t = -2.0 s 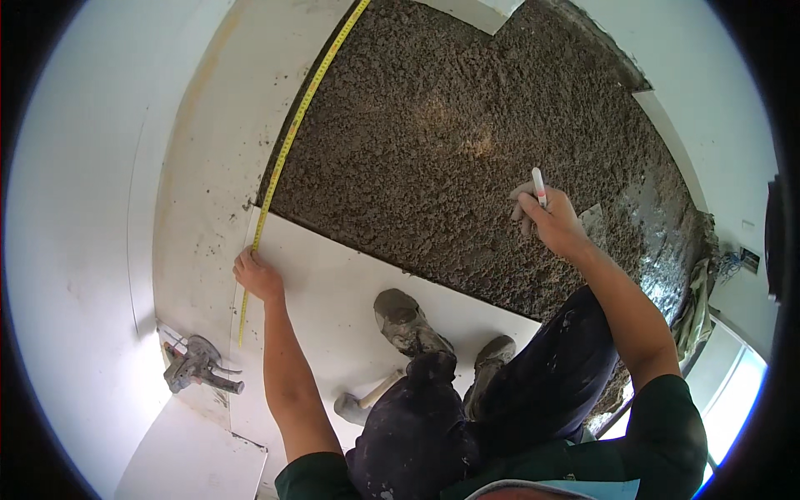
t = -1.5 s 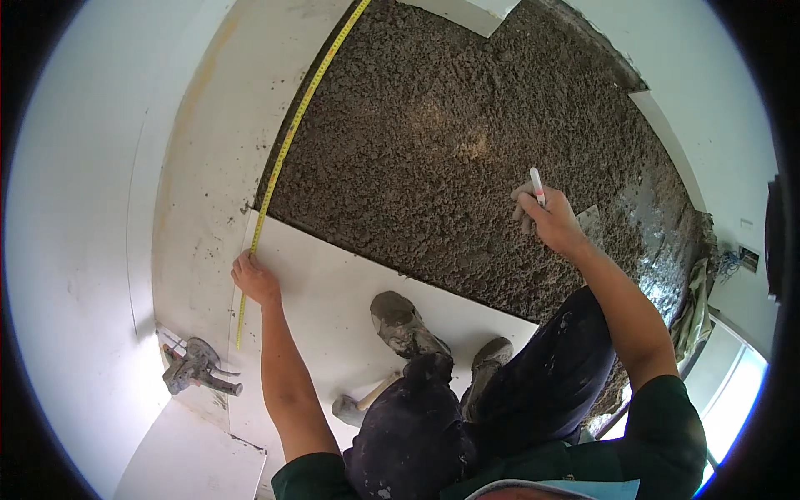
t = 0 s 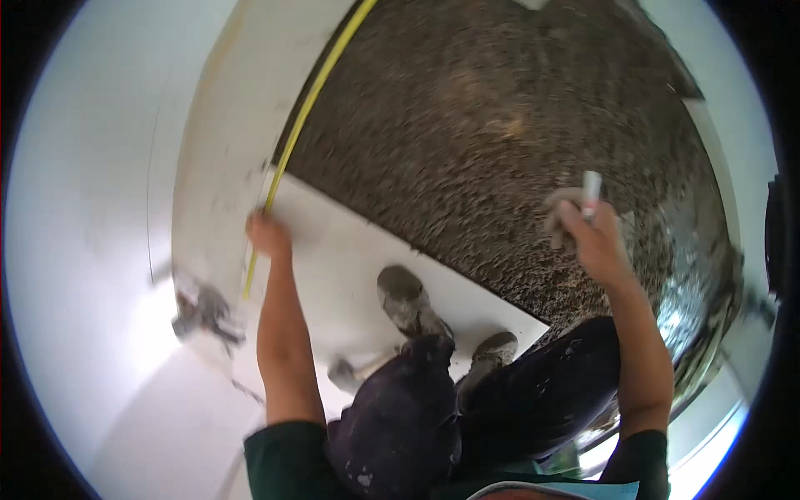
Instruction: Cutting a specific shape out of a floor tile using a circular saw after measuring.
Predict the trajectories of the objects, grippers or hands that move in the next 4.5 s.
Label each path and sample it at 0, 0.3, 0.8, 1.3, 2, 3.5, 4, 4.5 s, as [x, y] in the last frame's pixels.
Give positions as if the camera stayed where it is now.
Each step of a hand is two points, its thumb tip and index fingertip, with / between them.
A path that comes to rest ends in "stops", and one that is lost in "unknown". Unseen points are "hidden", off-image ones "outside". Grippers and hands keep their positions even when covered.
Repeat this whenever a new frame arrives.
yellow measuring tape strip: [298, 127] [291, 155] [293, 157] [293, 157] [297, 151] stops
white marker pen with red end: [590, 197] [586, 195] [581, 185] [571, 180] [565, 180] stops
right hand: [561, 201]/[548, 206] [561, 193]/[549, 199] [556, 186]/[547, 192] [547, 180]/[538, 187] stops

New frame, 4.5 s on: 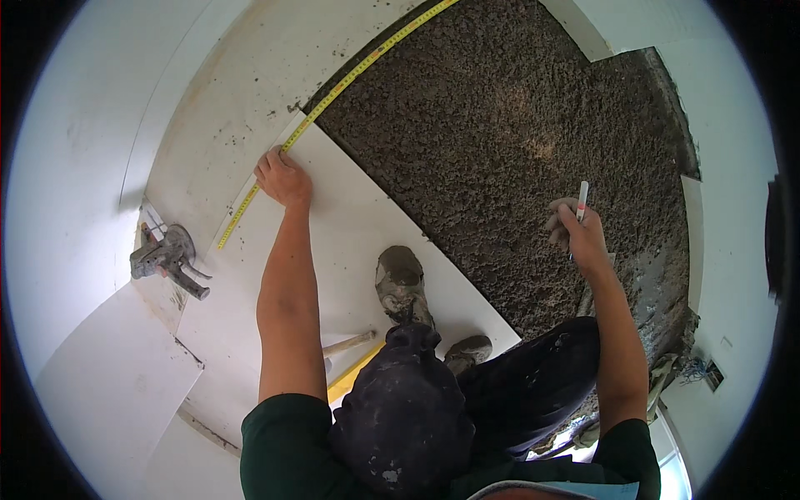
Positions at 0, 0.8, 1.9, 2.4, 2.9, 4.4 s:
yellow measuring tape strip: [325, 102] [326, 103] [457, 73] [572, 101] [599, 108] [598, 106]
white marker pen with red end: [581, 207] [583, 210] [567, 245] [632, 250] [650, 202] [641, 168]
left hand: [283, 154]/[279, 148] [282, 155]/[278, 148] [495, 163]/[489, 155] [517, 15]/[517, 15] outside unknown
right hand: [562, 204]/[552, 210] [565, 206]/[554, 211] [566, 253]/[571, 223] [634, 262]/[635, 259] [647, 208]/[647, 211] [639, 169]/[640, 175]

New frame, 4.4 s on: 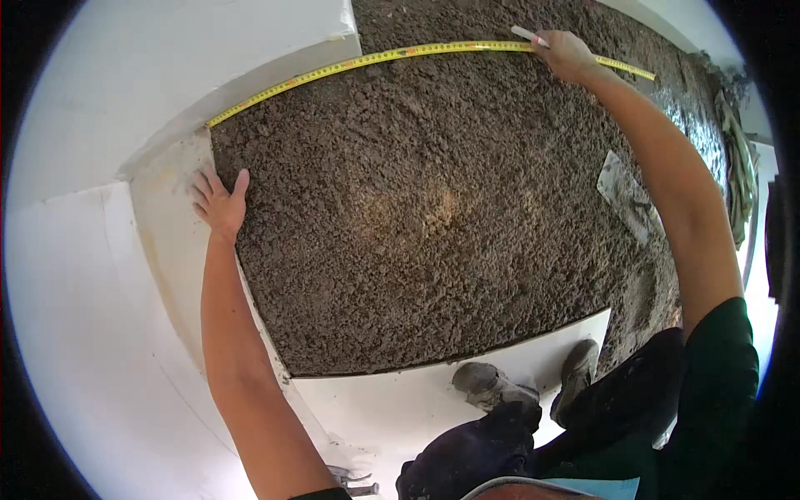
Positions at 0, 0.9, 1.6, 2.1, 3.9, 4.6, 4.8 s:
yellow measuring tape strip: [431, 49] [417, 47] [416, 47] [411, 72] outside outside outside
white marker pen with red end: [531, 37] [531, 31] [529, 31] [569, 53] hidden outside outside
right hand: [532, 43]/[539, 43] [532, 40]/[539, 41] [529, 39]/[537, 40] [569, 61]/[574, 57] unknown

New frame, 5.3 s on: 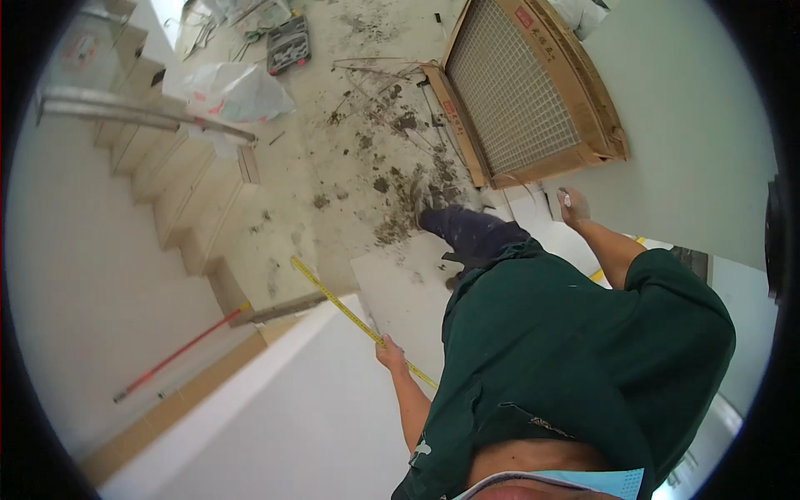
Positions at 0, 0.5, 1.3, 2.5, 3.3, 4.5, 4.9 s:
yellow measuring tape strip: [362, 326] [286, 171] outside outside outside outside outside
white marker pen with red end: [568, 200] [466, 70] [447, 28] outside outside outside outside
left hand: [388, 335]/[393, 338] [312, 198]/[314, 207] outside outside outside outside outside
right hand: [558, 194]/[560, 191] [454, 58]/[455, 64] [446, 21]/[446, 27] outside outside outside outside

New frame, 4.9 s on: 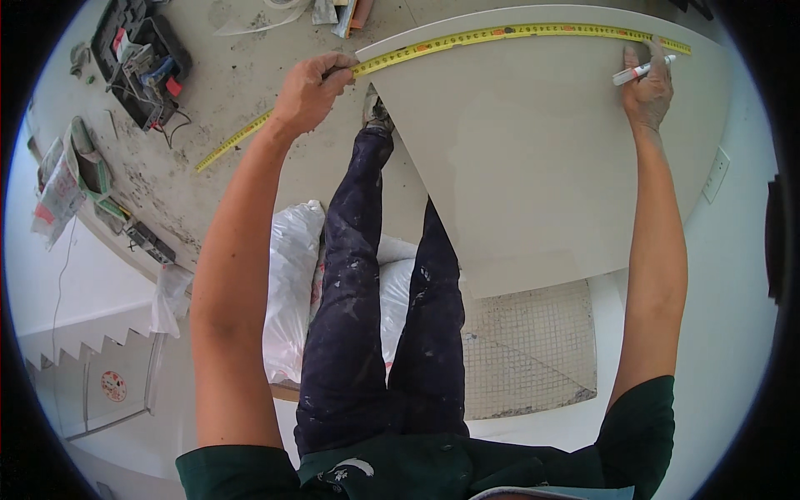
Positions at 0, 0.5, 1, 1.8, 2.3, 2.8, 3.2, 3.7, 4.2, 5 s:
yellow measuring tape strip: [438, 45] [434, 43] [436, 43] [453, 35] [462, 29] [461, 28] [468, 44] [502, 159] [472, 142] hidden
white marker pen with red end: [642, 70] [645, 70] [645, 72] [698, 103] [702, 91] [703, 86] [698, 98] [671, 194] [640, 233] [685, 154]
left hand: [347, 74]/[353, 67] [355, 68]/[357, 66] [356, 67]/[357, 69] [327, 79]/[326, 85] [323, 79]/[324, 85] [326, 80]/[327, 86] [337, 98]/[337, 104] [393, 198]/[393, 205] [335, 118]/[330, 122] unknown
right hand: [624, 47]/[645, 39] [627, 47]/[647, 39] [628, 50]/[649, 40] [697, 82]/[688, 72] [694, 65]/[681, 59] [692, 60]/[679, 55] [687, 73]/[675, 69] [669, 176]/[661, 167] [643, 213]/[649, 204] [694, 139]/[697, 136]

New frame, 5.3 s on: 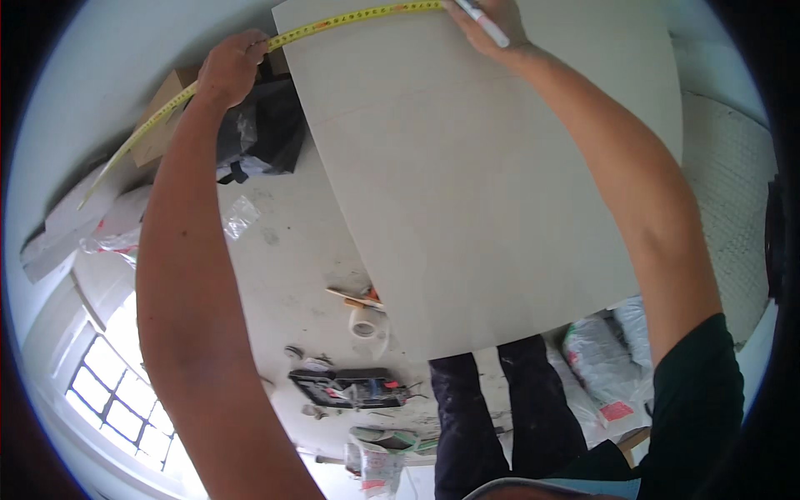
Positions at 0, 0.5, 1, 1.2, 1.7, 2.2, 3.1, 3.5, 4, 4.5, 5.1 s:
yellow measuring tape strip: [281, 40] [292, 17] [289, 17] [290, 17] [291, 19] [310, 12] [321, 33] [340, 108] [398, 221] [491, 323] [388, 470]
white marker pen with red end: [481, 20] [509, 1] outside outside outside outside [552, 12] [571, 109] [518, 213] [470, 413] [428, 492]
left hand: [268, 47]/[268, 44] [276, 23]/[276, 20] [276, 21]/[278, 20] [277, 21]/[278, 20] [276, 21]/[275, 24] [269, 26]/[269, 29] [272, 48]/[269, 50] [298, 114]/[296, 114] [362, 277]/[340, 253] [460, 420]/[461, 418] [437, 481]/[440, 474]
right hand: [449, 2]/outside outside outside outside outside outside outside/[516, 2] [542, 83]/[537, 79] [537, 230]/[537, 213] [482, 417]/[482, 407] [419, 493]/[425, 487]

